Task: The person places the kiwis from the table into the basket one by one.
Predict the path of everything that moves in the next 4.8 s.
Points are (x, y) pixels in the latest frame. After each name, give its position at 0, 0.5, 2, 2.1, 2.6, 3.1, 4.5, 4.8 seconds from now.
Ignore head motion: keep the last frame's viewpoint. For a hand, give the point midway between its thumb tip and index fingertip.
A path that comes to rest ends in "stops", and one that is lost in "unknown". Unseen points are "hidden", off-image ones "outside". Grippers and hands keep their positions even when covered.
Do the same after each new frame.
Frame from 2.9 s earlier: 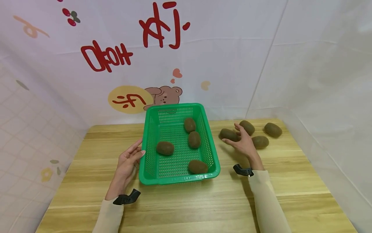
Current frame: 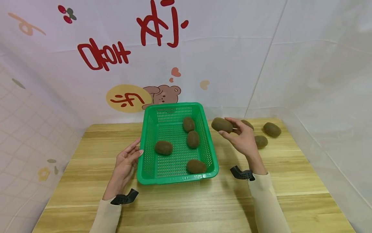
brown kiwi: (222, 126) (214, 129) (196, 141) (175, 150) stops
right hand: (224, 125) (215, 128) (199, 139) (199, 140) (203, 136) (218, 129) (256, 125) (258, 129)

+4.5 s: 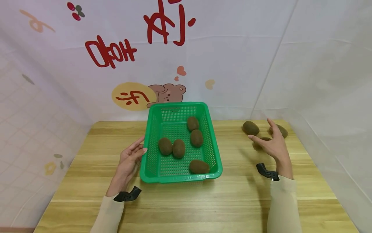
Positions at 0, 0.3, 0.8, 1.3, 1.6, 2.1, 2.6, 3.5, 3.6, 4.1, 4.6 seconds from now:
brown kiwi: (262, 143) (262, 143) (262, 143) (263, 143) (262, 142) (262, 139) (261, 134) (255, 127) (254, 127) (246, 127) (235, 127)
right hand: (262, 127) (264, 130) (265, 138) (263, 142) (263, 141) (263, 137) (261, 133) (255, 126) (254, 126) (246, 126) (235, 127)

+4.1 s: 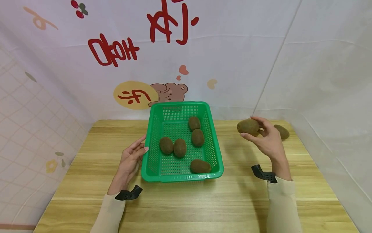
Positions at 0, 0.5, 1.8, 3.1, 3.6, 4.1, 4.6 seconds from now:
brown kiwi: (248, 127) (237, 127) (211, 136) (194, 152) stops
right hand: (247, 126) (237, 127) (209, 136) (219, 129) (233, 124) (244, 122) (251, 123)

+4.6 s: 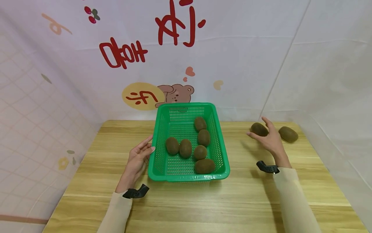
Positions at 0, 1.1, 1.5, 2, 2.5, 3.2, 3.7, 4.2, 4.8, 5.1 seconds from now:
brown kiwi: (259, 129) (259, 130) (258, 129) (252, 128) (243, 127) (233, 130) (222, 132) (209, 137) (180, 162) (180, 162)
right hand: (258, 125) (261, 128) (259, 127) (254, 127) (245, 126) (234, 130) (224, 132) (211, 138) (203, 146) (206, 143)

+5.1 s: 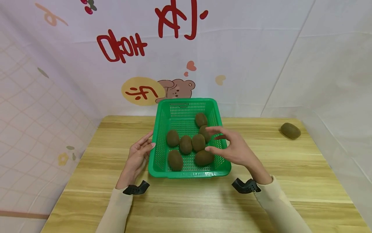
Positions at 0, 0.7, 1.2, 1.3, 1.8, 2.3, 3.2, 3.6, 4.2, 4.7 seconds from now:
right hand: (207, 140) (223, 131) (235, 128) (238, 128) (249, 126) (259, 123) (281, 123) (290, 124) (295, 127) (295, 130)

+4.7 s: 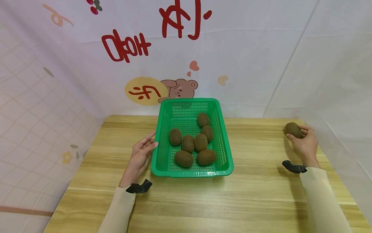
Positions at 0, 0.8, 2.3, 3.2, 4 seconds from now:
brown kiwi: (294, 130) (292, 131) (278, 120) (262, 116) (238, 115)
right hand: (298, 130) (297, 130) (282, 121) (265, 117) (242, 116)

